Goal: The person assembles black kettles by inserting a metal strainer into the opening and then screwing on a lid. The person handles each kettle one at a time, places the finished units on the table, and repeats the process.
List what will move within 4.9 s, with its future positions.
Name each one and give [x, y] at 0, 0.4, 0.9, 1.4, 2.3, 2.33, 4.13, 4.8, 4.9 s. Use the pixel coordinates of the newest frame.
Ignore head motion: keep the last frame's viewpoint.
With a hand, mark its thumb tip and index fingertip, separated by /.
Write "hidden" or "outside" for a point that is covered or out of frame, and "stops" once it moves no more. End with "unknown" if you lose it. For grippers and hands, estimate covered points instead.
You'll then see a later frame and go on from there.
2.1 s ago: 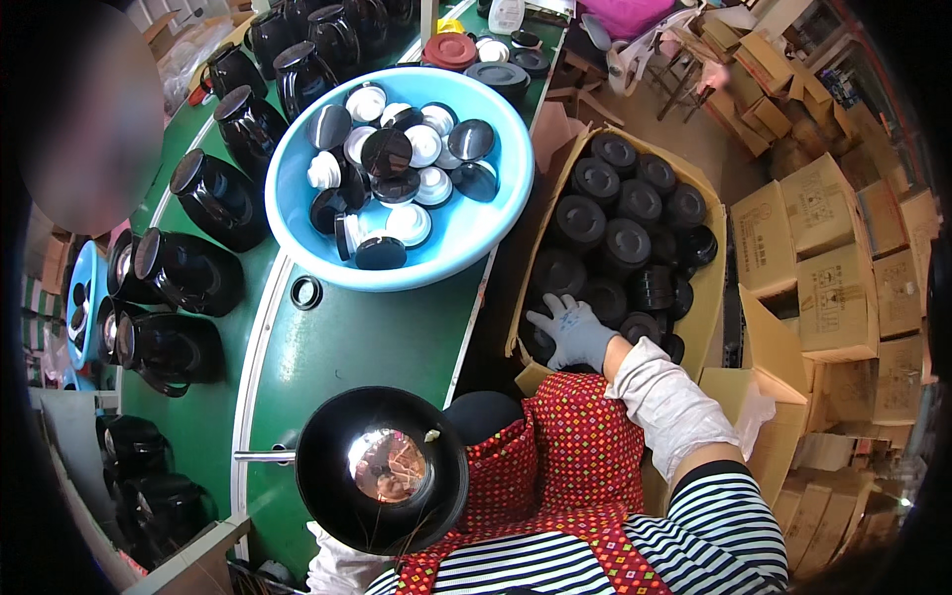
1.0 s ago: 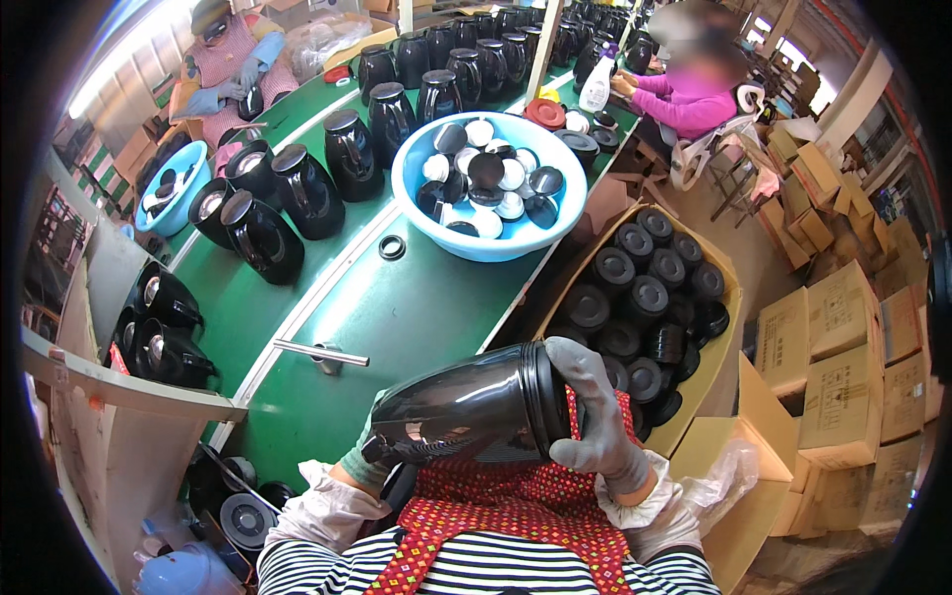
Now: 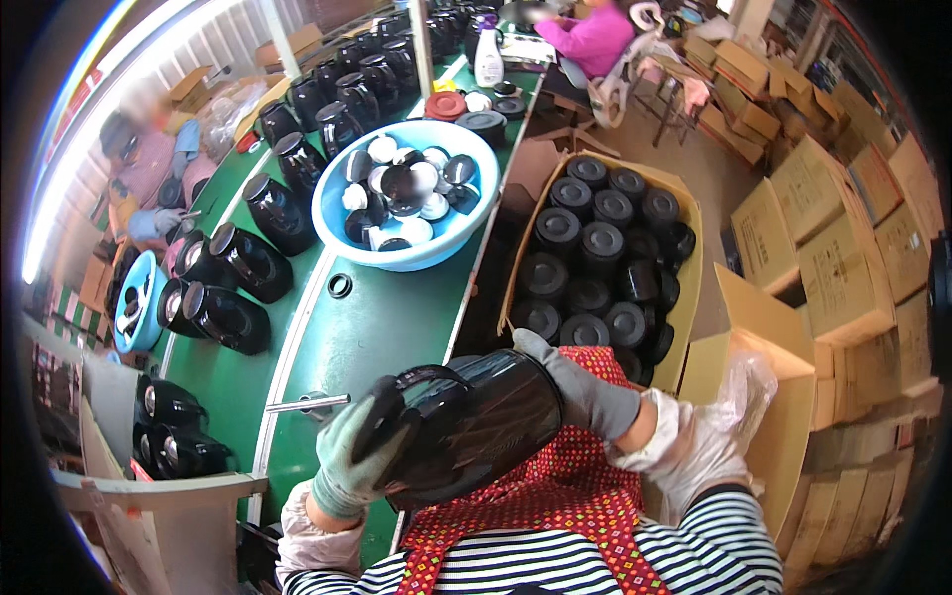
glossy black kettle body: [469, 425] [478, 425] [480, 434] [465, 412] [497, 408] [497, 409] [515, 401] stops
round black base cap: [546, 387] [554, 389] [547, 402] [550, 378] [588, 383] [586, 381] [541, 352] [512, 382] [506, 383]
metal T-handle wrench: [311, 405] [311, 405] [311, 405] [311, 405] [311, 405] [311, 405] [528, 333] [513, 356] [507, 353]
left hand: [408, 435]/[393, 406] [430, 444]/[412, 413] [437, 435]/[437, 399] [439, 427]/[429, 384] [498, 437]/[505, 387] [497, 437]/[504, 386] [512, 354]/[533, 303] [465, 356]/[466, 356] [469, 351]/[471, 348]
right hand: [521, 345]/[492, 335] [536, 365]/[498, 342] [530, 343]/[493, 359] [549, 370]/[514, 334] [587, 432]/[573, 350] [592, 413]/[578, 339] [519, 342]/[514, 335] [543, 362]/[525, 332] [539, 369]/[524, 339]

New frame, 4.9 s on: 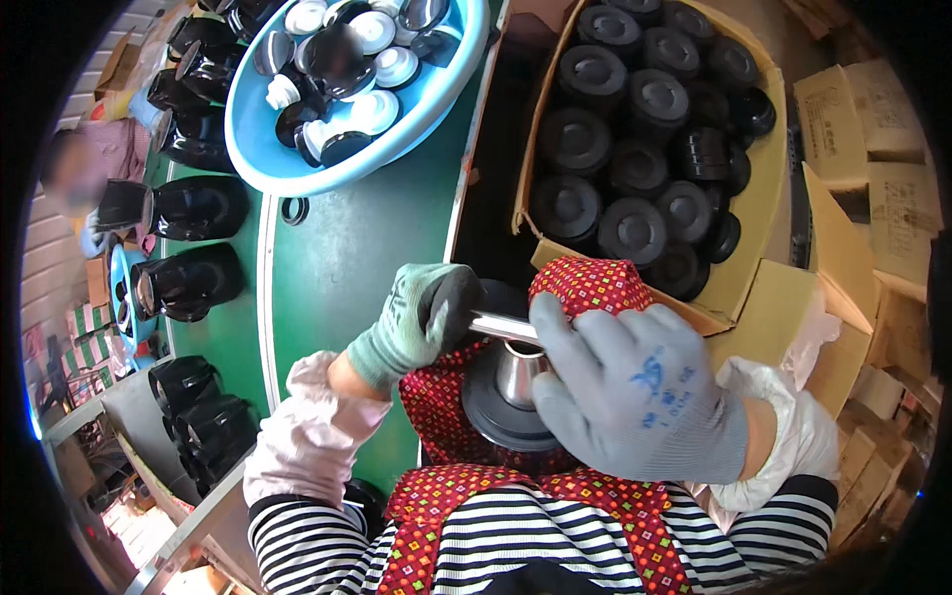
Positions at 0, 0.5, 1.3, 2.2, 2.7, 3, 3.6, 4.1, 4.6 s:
glossy black kettle body: [521, 451] [521, 451] [521, 451] [521, 451] [543, 450] [523, 323] [328, 283] [316, 296] [326, 344]
round black base cap: [516, 399] [566, 390] [533, 348] [577, 343] [551, 357] [615, 202] hidden hidden hidden
metal T-handle wrench: [521, 342] [565, 343] hidden [460, 250] [297, 373] [290, 360] stops
black and white screw lid: [311, 143] [311, 143] [311, 143] [311, 143] [311, 143] [311, 143] [311, 143] [322, 122] [404, 284]
left hand: [470, 305]/[475, 293] [530, 394]/[545, 346] [667, 433]/[686, 377] [495, 362]/[486, 323] [321, 344]/[303, 316] [395, 385]/[320, 329] [375, 344]/[361, 326] [375, 339]/[355, 327] [419, 355]/[398, 337]
right hand: [570, 369]/[551, 314] [551, 314]/[528, 287] [510, 367]/[513, 336] [616, 271]/[596, 220] [583, 421]/[560, 329] [633, 217]/[593, 184] [355, 142]/[350, 111] [331, 117]/[333, 93] [427, 250]/[402, 214]

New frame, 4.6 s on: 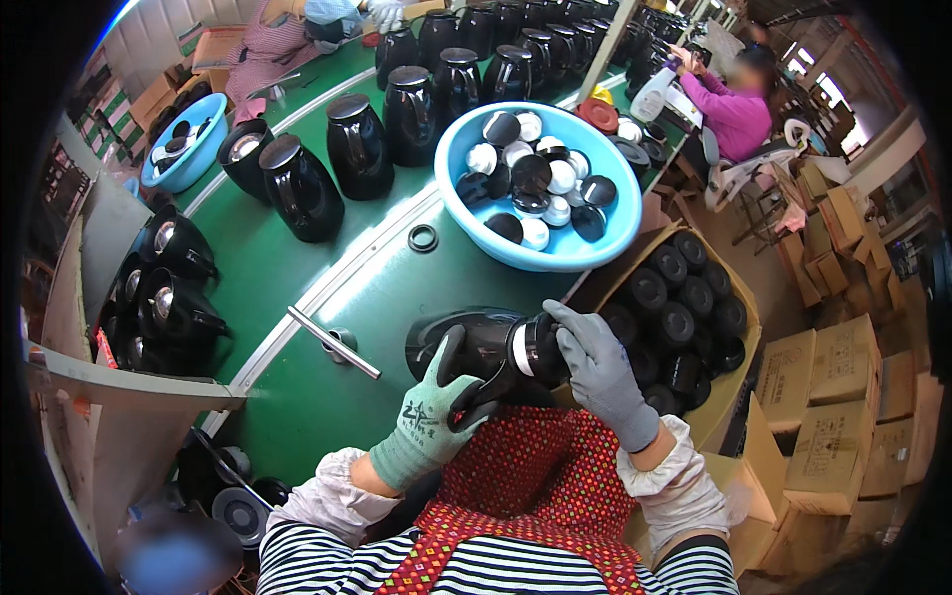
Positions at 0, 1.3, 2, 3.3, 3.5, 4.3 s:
black and white screw lid: [537, 350] [550, 358] [556, 349] [542, 345] [550, 357] [515, 328]
left hand: [484, 408]/[481, 385] [496, 398]/[500, 366] [498, 379]/[506, 344] [494, 389]/[499, 356] [493, 394]/[498, 362] [528, 395]/[514, 370]
right hand: [560, 339]/[552, 309] [564, 383]/[537, 351] [543, 379]/[562, 295] [553, 370]/[563, 304] [547, 362]/[568, 293] [502, 331]/[526, 273]

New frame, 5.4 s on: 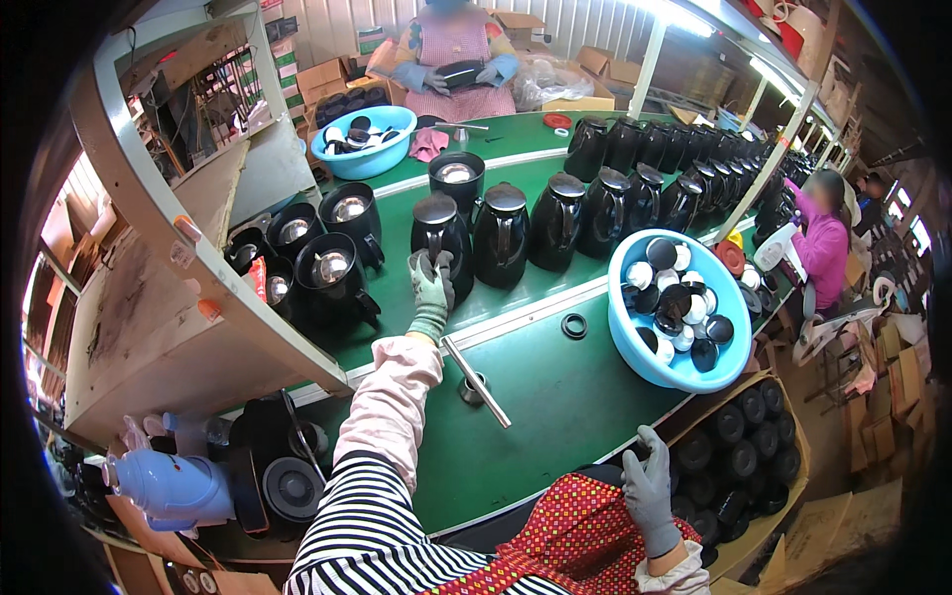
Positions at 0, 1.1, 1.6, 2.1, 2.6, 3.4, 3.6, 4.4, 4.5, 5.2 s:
glossy black kettle body: [442, 248] [462, 256] stops
black and white screw lid: [434, 210] [460, 215] stops
glossy black kettle body: [333, 278] [549, 410] [651, 550] [631, 574] [564, 483] [638, 535] [626, 544] [641, 538] [651, 546] [653, 535]
round black base cap: hidden hidden [698, 524] [698, 524] [664, 511] [688, 548] [682, 564] [705, 558] [701, 564] [717, 554]
left hand: [440, 259]/[435, 253] [510, 463]/[525, 447] [566, 468]/[591, 471] [607, 520]/[617, 528] [571, 469]/[582, 461] [625, 518]/[648, 504] [620, 511]/[643, 499] [599, 507]/[617, 494] [628, 518]/[652, 507] [584, 506]/[605, 469]
right hand: [625, 464]/[629, 442] [585, 463]/[587, 429] [692, 587]/[699, 509] [682, 555]/[669, 512] [640, 519]/[669, 492] outside/[709, 511] outside/[704, 527] outside/[731, 520] outside/[727, 526] [732, 567]/[733, 509]

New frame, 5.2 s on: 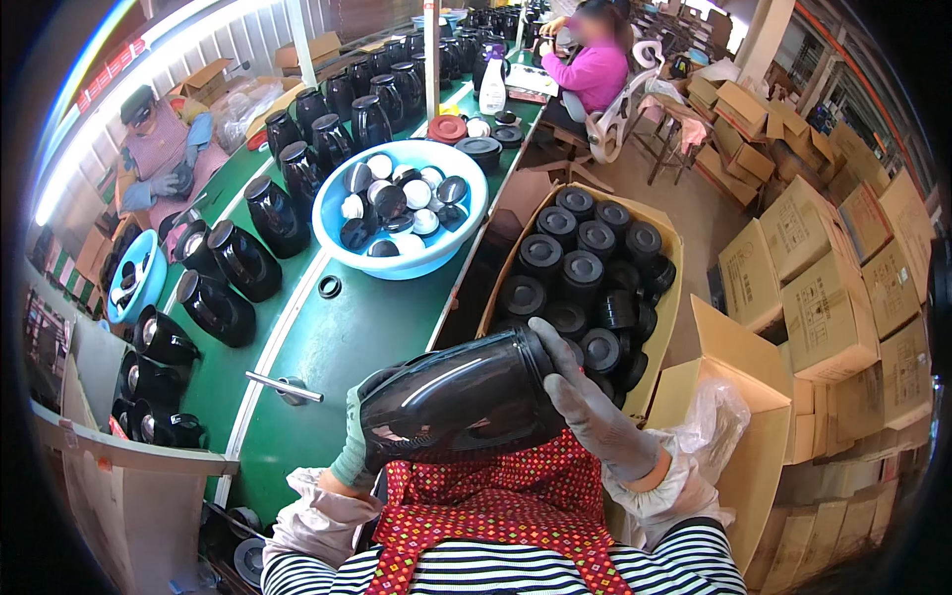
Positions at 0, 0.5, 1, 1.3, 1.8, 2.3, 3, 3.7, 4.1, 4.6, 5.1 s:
glossy black kettle body: [458, 402] [448, 437] [460, 421] [465, 411] [450, 429] [467, 415] [465, 453] [467, 478] [472, 451] [460, 455] [455, 427]
round black base cap: [541, 375] [525, 440] [549, 411] [552, 385] [530, 421] [551, 390] [537, 424] [535, 457] [564, 447] [536, 450] [550, 405]
left hand: [416, 416]/[409, 375] [458, 442]/[469, 389] [467, 438]/[472, 390] [421, 415]/[400, 372] [447, 421]/[467, 381] [424, 420]/[397, 377] [408, 444]/[410, 415] [423, 459]/[424, 421] [392, 420]/[420, 396] [417, 448]/[417, 405] [420, 425]/[412, 366]
right hand: [543, 382]/[533, 323] [526, 518]/[504, 416] [553, 487]/[543, 394] [550, 387]/[537, 335] [532, 483]/[522, 381] [530, 394]/[535, 341] [514, 376]/[483, 382] [519, 376]/[475, 394] [554, 496]/[553, 394] [533, 386]/[469, 413] [553, 365]/[500, 360]

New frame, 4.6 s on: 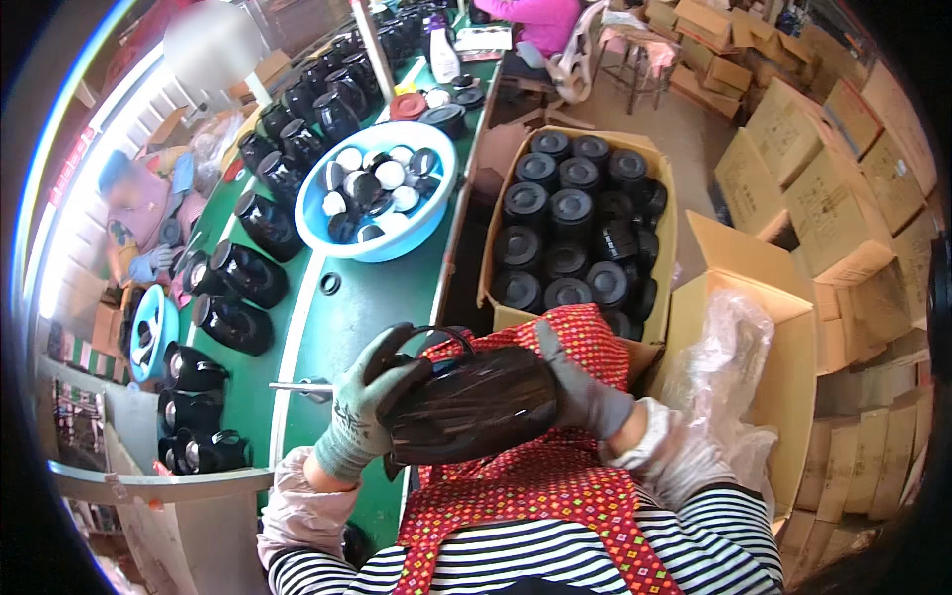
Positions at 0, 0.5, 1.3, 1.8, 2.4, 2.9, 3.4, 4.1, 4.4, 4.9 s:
metal T-handle wrench: [309, 388] [309, 388] [309, 388] [309, 388] [309, 388] [309, 388] [308, 382] [396, 312] [452, 251] [481, 251]
glossy black kettle body: [469, 405] [458, 378] [443, 412] [412, 404] [423, 389] [440, 382] [531, 386] [469, 322] [488, 308] [488, 308]
round black base cap: [550, 390] [552, 341] [520, 392] hidden hidden hidden hidden [467, 301] [489, 290] [489, 290]
left hand: [430, 408]/[420, 365] [431, 385]/[408, 329] [447, 411]/[439, 355] [400, 374]/[391, 336] [449, 442]/[443, 384] [472, 423]/[378, 350] [364, 400]/[335, 354] [381, 352]/[377, 321] [452, 293]/[458, 254] [491, 273]/[501, 237]
right hand: [535, 326]/[480, 366] [548, 300]/[497, 307] [530, 458]/[509, 361] [462, 420]/[425, 355] [467, 428]/[442, 394] [526, 353]/[499, 361] [512, 329]/[526, 317] [472, 306]/[449, 272] [470, 271]/[472, 273] [494, 291]/[496, 293]

